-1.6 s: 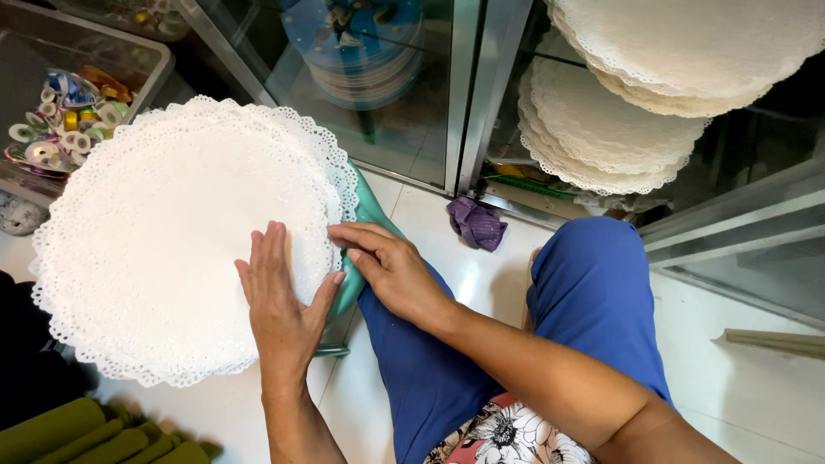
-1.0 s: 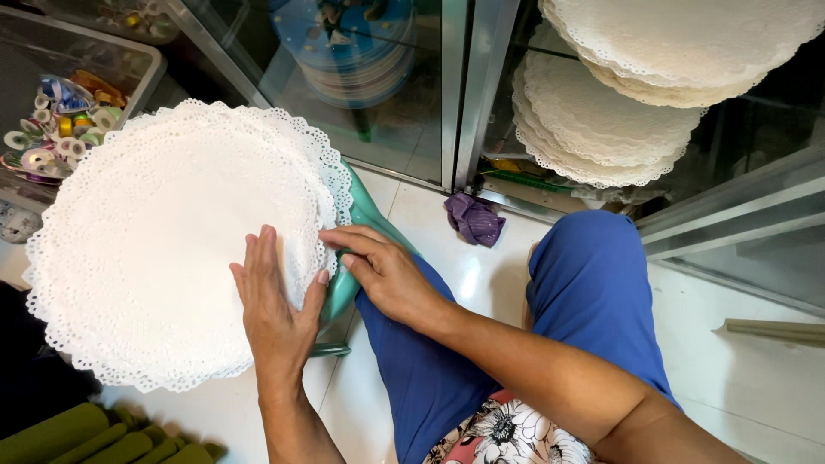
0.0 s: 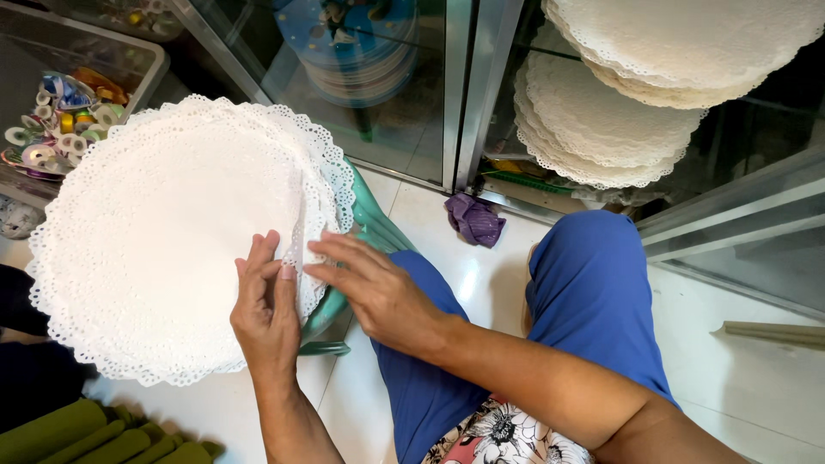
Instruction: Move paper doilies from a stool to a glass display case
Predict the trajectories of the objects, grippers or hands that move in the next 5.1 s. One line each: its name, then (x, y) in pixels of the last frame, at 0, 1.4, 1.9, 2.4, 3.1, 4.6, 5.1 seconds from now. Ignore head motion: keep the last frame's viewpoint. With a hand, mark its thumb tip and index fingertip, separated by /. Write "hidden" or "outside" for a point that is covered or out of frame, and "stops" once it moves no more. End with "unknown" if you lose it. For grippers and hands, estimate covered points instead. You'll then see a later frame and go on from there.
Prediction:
white paper doily: (174, 242) (221, 272) (290, 252) (340, 208) (652, 85) outside outside
right hand: (339, 277)/(304, 269) (351, 299)/(321, 258) (409, 319)/(340, 301) (435, 301)/(412, 262) (740, 129)/(739, 119) (676, 132)/(703, 99) (376, 266)/(350, 251)

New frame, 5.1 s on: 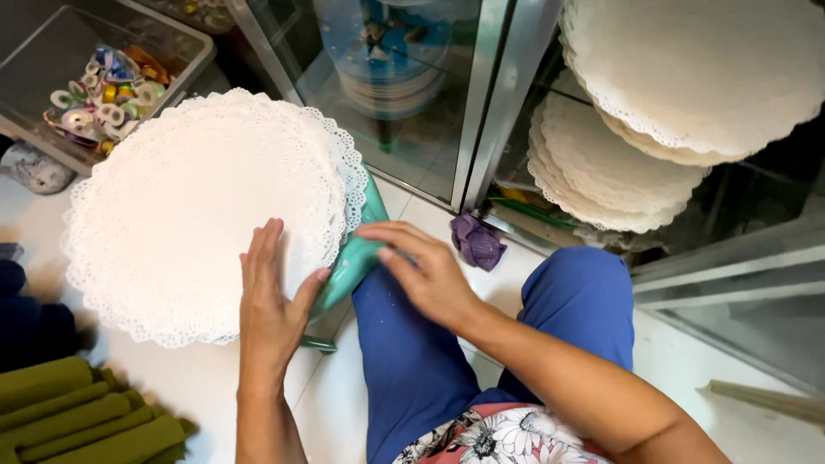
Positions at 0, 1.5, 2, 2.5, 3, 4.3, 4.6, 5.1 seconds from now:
white paper doily: (209, 219) (258, 222) (255, 248) (323, 221) (568, 160) (693, 52) (690, 69) (690, 69)
left hand: (323, 274)/(278, 225) (217, 295)/(224, 269) (204, 312)/(238, 264) (231, 313)/(228, 277) (452, 236)/(429, 208) (598, 114)/(599, 82) (533, 197)/(542, 163) (285, 262)/(273, 230)
right hand: (380, 251)/(359, 234) (336, 272)/(310, 265) (355, 283)/(304, 287) (428, 257)/(412, 209) (649, 214)/(710, 142) (742, 100)/(790, 46) (759, 115)/(822, 56) (531, 195)/(522, 167)

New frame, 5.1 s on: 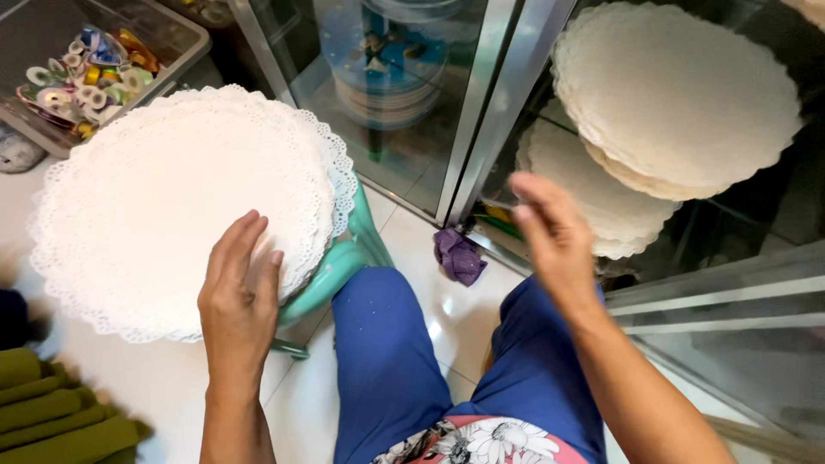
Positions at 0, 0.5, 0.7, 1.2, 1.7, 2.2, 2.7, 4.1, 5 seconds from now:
white paper doily: (183, 214) (183, 214) (183, 214) (176, 209) (175, 209) (173, 208) (177, 208) (178, 208) (343, 160)
left hand: (273, 256)/(264, 223) (301, 282)/(265, 233) (306, 281)/(262, 236) (285, 275)/(275, 258) (262, 268)/(269, 269) (246, 264)/(249, 261) (277, 270)/(275, 261) (253, 271)/(254, 255) (284, 284)/(242, 266)
right hand: (520, 209)/(513, 181) (342, 266)/(327, 243) (337, 275)/(321, 250) (337, 276)/(318, 258) (303, 287)/(288, 267) (302, 283)/(288, 263) (296, 264)/(288, 249) (308, 270)/(295, 265) (436, 238)/(435, 206)

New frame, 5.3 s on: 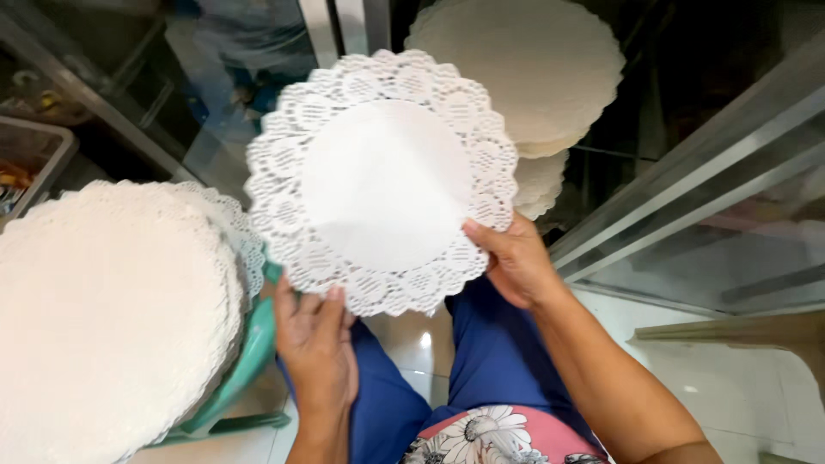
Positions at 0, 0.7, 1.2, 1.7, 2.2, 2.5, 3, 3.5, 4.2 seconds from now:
white paper doily: (383, 183) (519, 67) stops
white paper doily: (97, 322) (97, 322) (97, 322) (97, 322) (97, 322) (97, 322) (97, 322) (97, 322) (33, 346)
left hand: (338, 293)/(292, 263) (463, 132)/(450, 93) (466, 136)/(456, 106) (431, 188)/(418, 139) (175, 351)/(149, 319) (225, 351)/(162, 320) (221, 343)/(166, 315) (223, 344)/(164, 317) (184, 343)/(178, 325)
right hand: (466, 229)/(464, 198) (571, 94)/(577, 84) (572, 101)/(591, 79) (495, 199)/(507, 171) (280, 317)/(263, 295) (247, 317)/(230, 294) (248, 314)/(227, 297) (237, 316)/(210, 300) (227, 332)/(203, 307)

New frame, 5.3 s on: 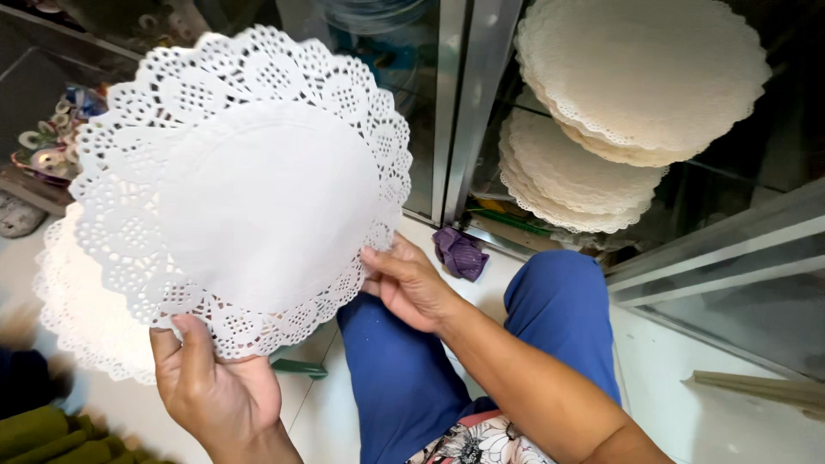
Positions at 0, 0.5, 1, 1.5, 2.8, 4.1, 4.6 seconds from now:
white paper doily: (247, 196) (456, 156) (635, 82) (638, 68) (648, 73) stops
white paper doily: hidden (218, 230) (218, 230) (218, 230) (218, 230) (218, 230) (179, 247)
left hand: (182, 314)/(161, 271) (367, 240)/(330, 204) (560, 154)/(551, 113) (572, 144)/(565, 108) (267, 280)/(251, 244) (311, 297)/(252, 251) (297, 292)/(252, 255)
right hand: (363, 255)/(380, 239) (541, 220)/(544, 197) (694, 148)/(705, 133) (691, 116)/(709, 106) (457, 228)/(449, 199) (322, 275)/(302, 241) (315, 290)/(284, 249)

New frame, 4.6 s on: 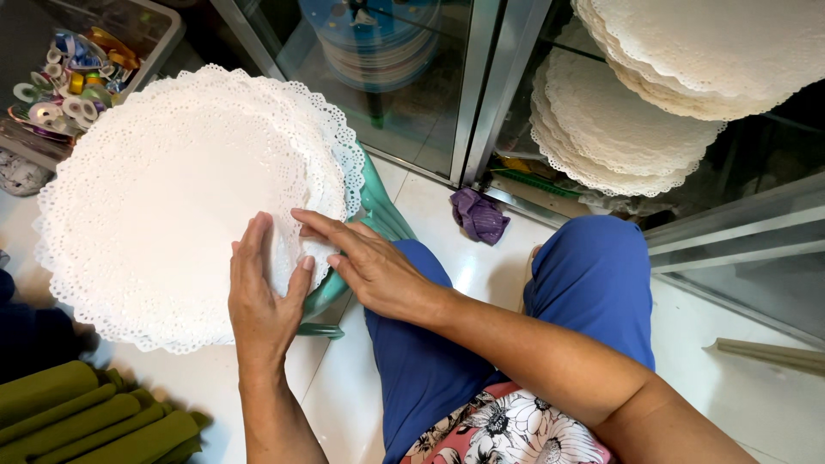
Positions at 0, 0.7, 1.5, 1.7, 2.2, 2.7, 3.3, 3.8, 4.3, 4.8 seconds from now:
white paper doily: (181, 210) (172, 214) (205, 246) (235, 253) (426, 166) (683, 66) (717, 0) outside stops
left hand: (311, 259)/(261, 218) (247, 257)/(249, 249) (127, 319)/(132, 244) (153, 310)/(144, 240) (325, 225)/(323, 203) (594, 140)/(526, 78) (629, 82)/(617, 45) (620, 94)/(600, 60) (572, 143)/(556, 89) (304, 254)/(271, 210)
right hand: (331, 258)/(296, 213) (331, 266)/(309, 209) (372, 250)/(359, 230) (375, 269)/(361, 219) (563, 179)/(589, 91) (793, 90)/outside (783, 39)/outside (784, 34)/outside (820, 45)/outside (579, 140)/(582, 96)

